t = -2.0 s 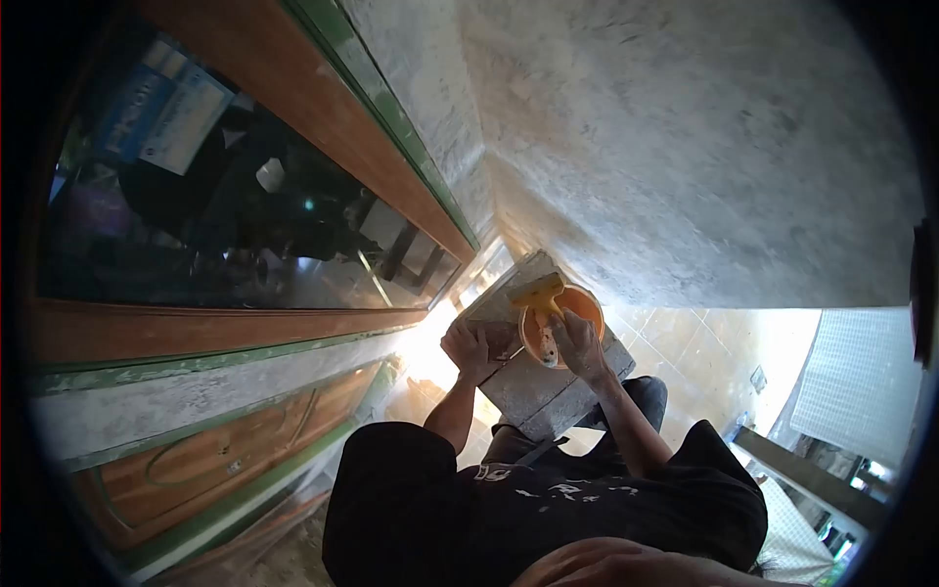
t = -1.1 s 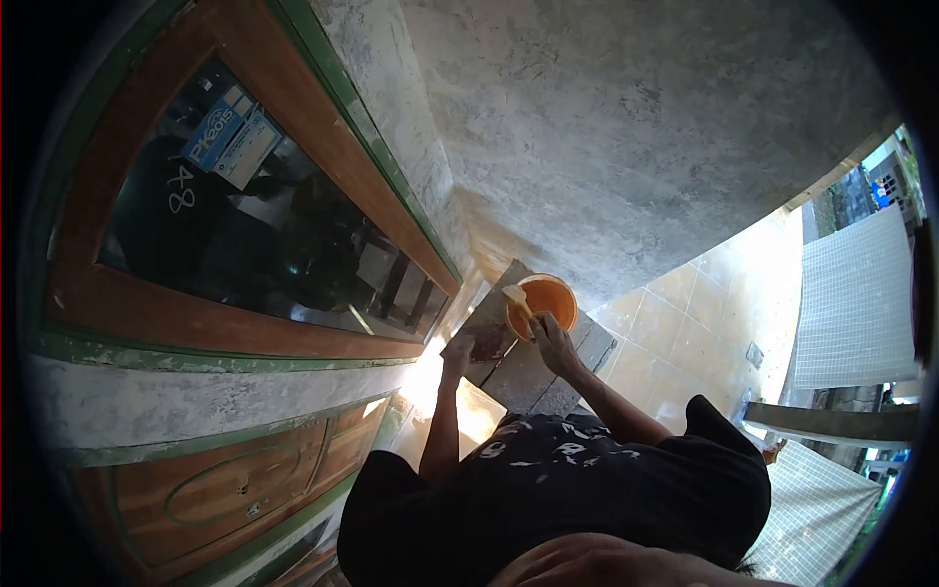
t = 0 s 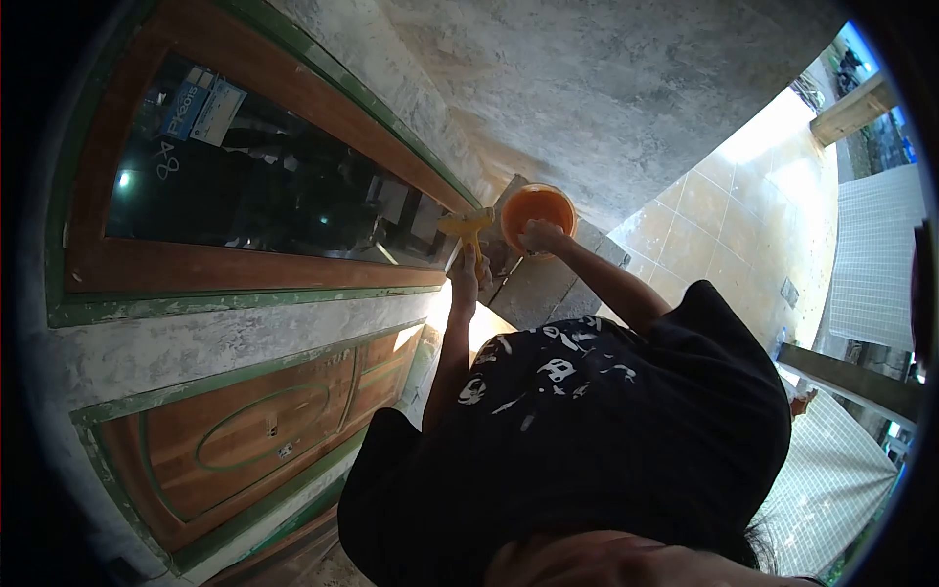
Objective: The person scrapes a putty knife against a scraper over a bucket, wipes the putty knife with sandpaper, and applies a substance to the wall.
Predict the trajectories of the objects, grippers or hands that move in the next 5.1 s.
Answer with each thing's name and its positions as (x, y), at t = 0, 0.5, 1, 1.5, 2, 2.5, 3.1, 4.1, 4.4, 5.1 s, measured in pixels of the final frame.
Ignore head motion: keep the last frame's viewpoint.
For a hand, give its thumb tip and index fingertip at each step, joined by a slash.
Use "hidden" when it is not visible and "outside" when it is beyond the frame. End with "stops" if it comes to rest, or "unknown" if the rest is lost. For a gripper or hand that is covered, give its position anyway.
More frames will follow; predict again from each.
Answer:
yellow plastic scraper: (467, 226) (461, 230) (487, 224) (481, 215) (481, 215) (477, 218) (480, 219) (514, 217) stops
metal putty knife: (534, 235) (547, 225) (569, 242) (568, 255) (595, 249) (581, 242) (605, 228) (589, 235) (587, 222) (583, 220)
left hand: (467, 243)/(484, 248) (467, 248)/(477, 251) (507, 247)/(500, 250) (503, 236)/(489, 239) (505, 238)/(491, 237) (505, 238)/(490, 236) (507, 237)/(494, 239) (501, 233)/(508, 242) (505, 226)/(513, 235) (499, 226)/(509, 233)
right hand: (523, 240)/(530, 235) (562, 226)/(566, 245) (582, 259)/(580, 251) (590, 267)/(583, 250) (619, 255)/(608, 242) (591, 256)/(593, 273) (612, 251)/(610, 262) (610, 261)/(617, 252) (614, 251)/(619, 241) (610, 246)/(616, 234)

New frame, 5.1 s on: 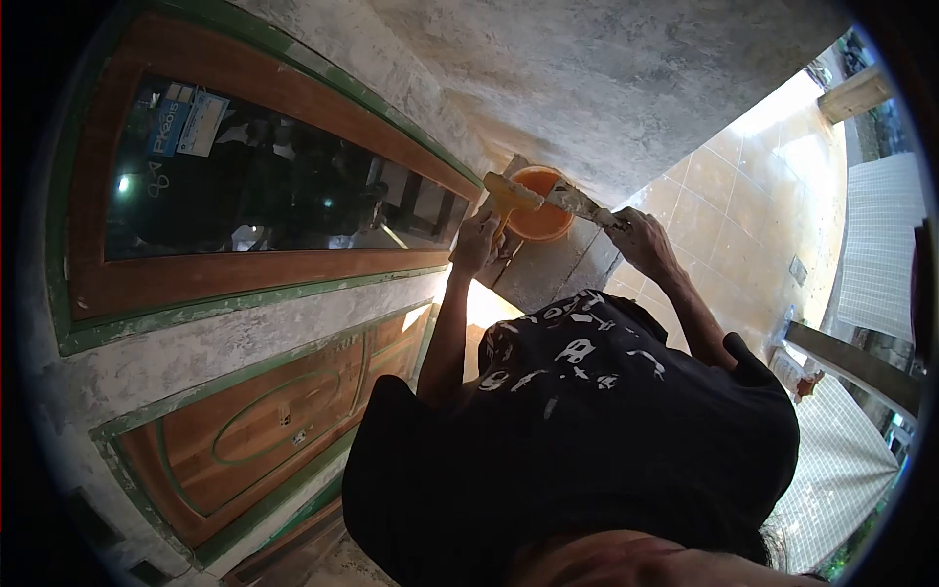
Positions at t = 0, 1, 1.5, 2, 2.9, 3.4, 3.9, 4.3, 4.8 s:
yellow plastic scraper: (509, 197) (508, 201) (508, 200) (510, 194) (514, 216) (509, 214) (512, 214) (533, 229) (514, 217)
metal putty knife: (582, 205) (587, 211) (581, 217) (567, 213) (558, 228) (563, 223) (553, 223) (558, 211) (576, 229)
left hand: (496, 214)/(507, 220) (497, 219)/(507, 221) (498, 221)/(506, 227) (511, 234)/(500, 214) (508, 241)/(505, 242) (504, 242)/(500, 244) (507, 247)/(503, 234) (521, 260)/(517, 250) (500, 239)/(505, 252)
right hand: (611, 232)/(617, 219) (613, 236)/(620, 223) (610, 240)/(614, 232) (592, 239)/(598, 236) (580, 246)/(589, 256) (583, 244)/(593, 249) (579, 248)/(589, 247) (582, 235)/(591, 232) (602, 251)/(609, 242)

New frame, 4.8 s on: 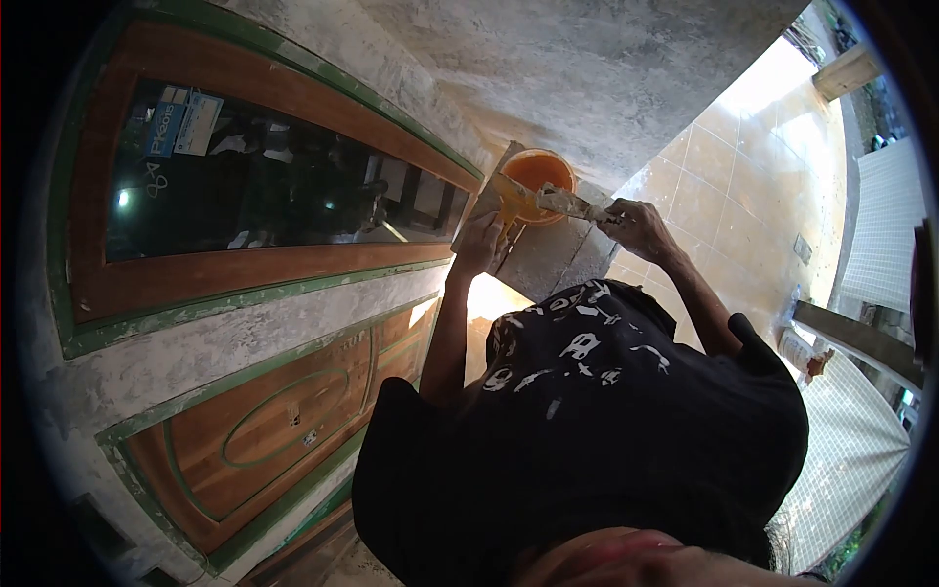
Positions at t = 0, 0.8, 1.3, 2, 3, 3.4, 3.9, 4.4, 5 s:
yellow plastic scraper: (512, 198) (526, 208) (507, 199) (489, 198) (486, 205) stops
metal putty knife: (575, 207) (573, 183) (584, 199) (573, 195) (613, 207) (598, 188) (585, 182) (584, 163) (574, 170)
left hand: (499, 221)/(504, 234) (514, 242)/(516, 232) (489, 220)/(502, 230) (476, 218)/(486, 228) (474, 227)/(485, 232) stops
right hand: (602, 227)/(609, 218) (599, 210)/(606, 204) (609, 226)/(615, 211) (598, 224)/(599, 206) (640, 217)/(636, 211) (623, 210)/(614, 219) (605, 204)/(608, 191) (605, 181)/(606, 169) (596, 194)/(597, 176)

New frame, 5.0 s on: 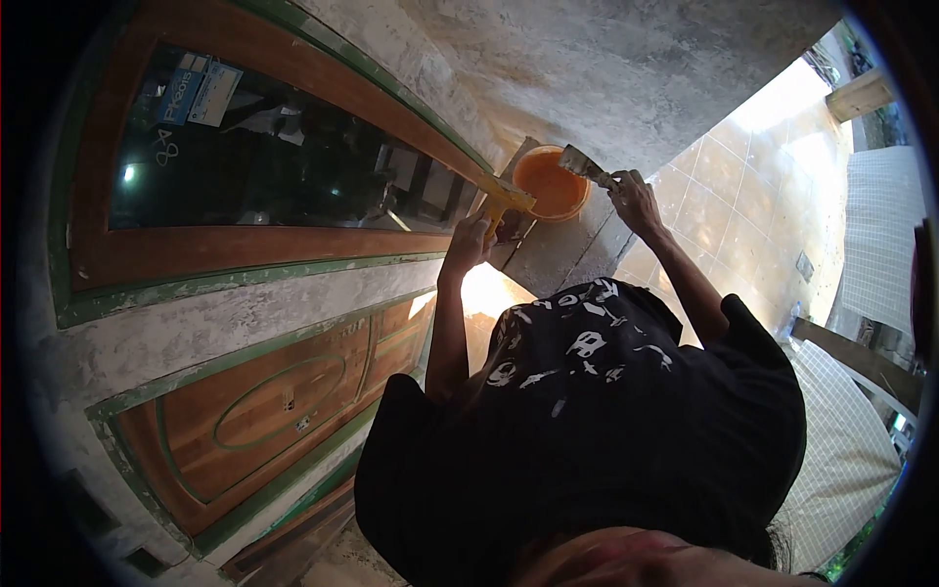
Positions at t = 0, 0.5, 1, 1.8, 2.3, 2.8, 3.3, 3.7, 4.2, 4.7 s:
yellow plastic scraper: (502, 198) (501, 201) (499, 201) (490, 190) (496, 183) (493, 181) (497, 184) (498, 187) (520, 193) (492, 185)
metal putty knife: (590, 169) (586, 139) (573, 167) (583, 160) (583, 178) (579, 177) (578, 180) (572, 179) (562, 174) (576, 210)
left hand: (487, 218)/(498, 227) (486, 224)/(496, 231) (483, 222)/(494, 230) (477, 212)/(491, 221) (480, 204)/(495, 215) (476, 203)/(493, 213) (481, 207)/(495, 218) (482, 214)/(488, 222) (506, 226)/(508, 227) (477, 211)/(492, 222)
right hand: (610, 194)/(612, 177) (612, 151)/(609, 141) (591, 172)/(599, 175) (613, 187)/(612, 173) (618, 207)/(619, 182) (615, 205)/(614, 183) (613, 208)/(614, 188) (606, 210)/(606, 190) (591, 199)/(594, 181) (616, 233)/(612, 209)

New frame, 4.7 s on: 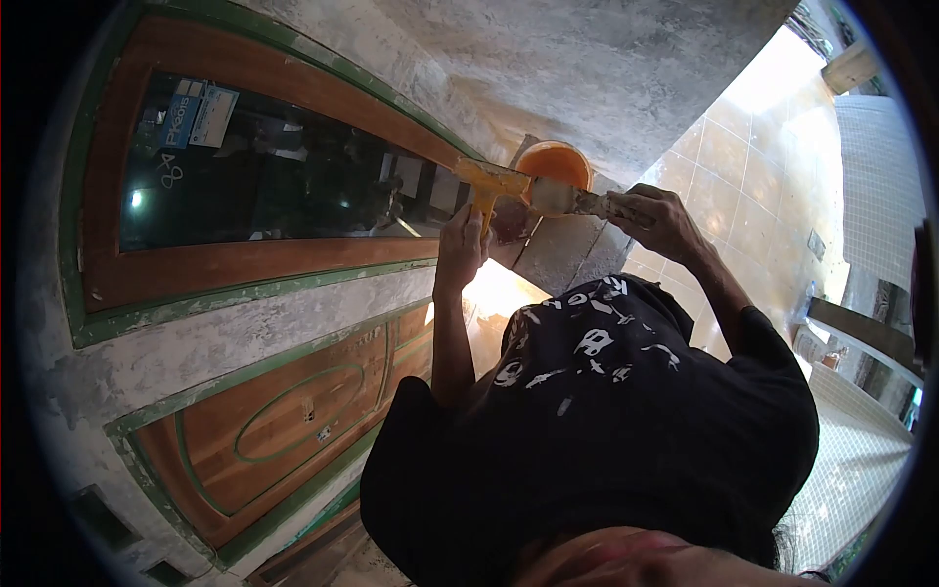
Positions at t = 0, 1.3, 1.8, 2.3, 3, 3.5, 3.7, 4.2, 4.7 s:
yellow plastic scraper: (490, 183) (507, 193) (485, 178) (482, 159) (468, 192) (463, 196) (465, 187) (473, 180) (461, 189)
metal putty knife: (575, 201) (569, 161) (567, 161) (554, 141) (564, 210) (564, 223) (575, 206) (574, 178) (573, 212)
left hand: (478, 210)/(494, 220) (491, 221)/(505, 229) (471, 206)/(488, 214) (466, 187)/(483, 197) (462, 225)/(469, 226) (465, 234)/(464, 231) (462, 227)/(457, 224) (461, 207)/(475, 218) (461, 237)/(453, 223)
right hand: (617, 221)/(611, 198) (603, 194)/(600, 171) (604, 192)/(601, 168) (593, 166)/(589, 146) (586, 224)/(578, 214) (592, 234)/(583, 224) (599, 228)/(594, 221) (606, 208)/(609, 224) (594, 217)/(594, 208)

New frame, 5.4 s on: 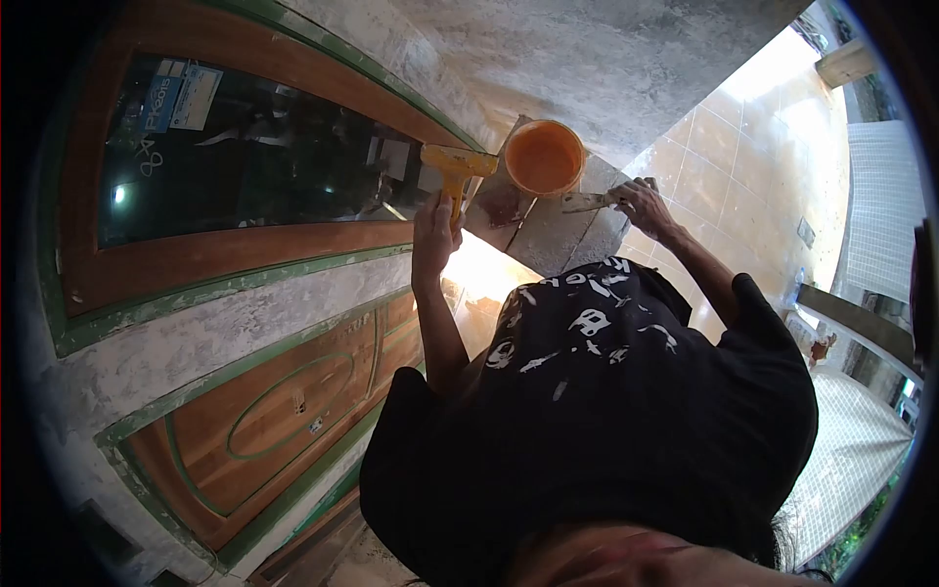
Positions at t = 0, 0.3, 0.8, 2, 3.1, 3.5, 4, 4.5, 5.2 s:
yellow plastic scraper: (458, 167) (460, 167) (458, 170) (470, 168) (474, 168) (487, 174) (500, 182) (523, 184) (485, 163)
metal putty knife: (591, 201) (569, 187) (561, 168) (565, 174) (566, 171) (563, 173) (558, 173) (548, 162) (571, 188)
left hand: (458, 214)/(449, 202) (459, 224)/(451, 198) (448, 199)/(462, 208) (453, 197)/(472, 204) (457, 196)/(476, 203) (468, 203)/(482, 215) (481, 219)/(478, 219) (498, 216)/(494, 214) (471, 196)/(479, 203)
right hand: (615, 208)/(612, 196) (587, 203)/(588, 199) (583, 188)/(580, 200) (602, 199)/(602, 220) (603, 195)/(600, 212) (602, 198)/(603, 219) (597, 199)/(602, 222) (588, 184)/(587, 211) (611, 204)/(615, 228)

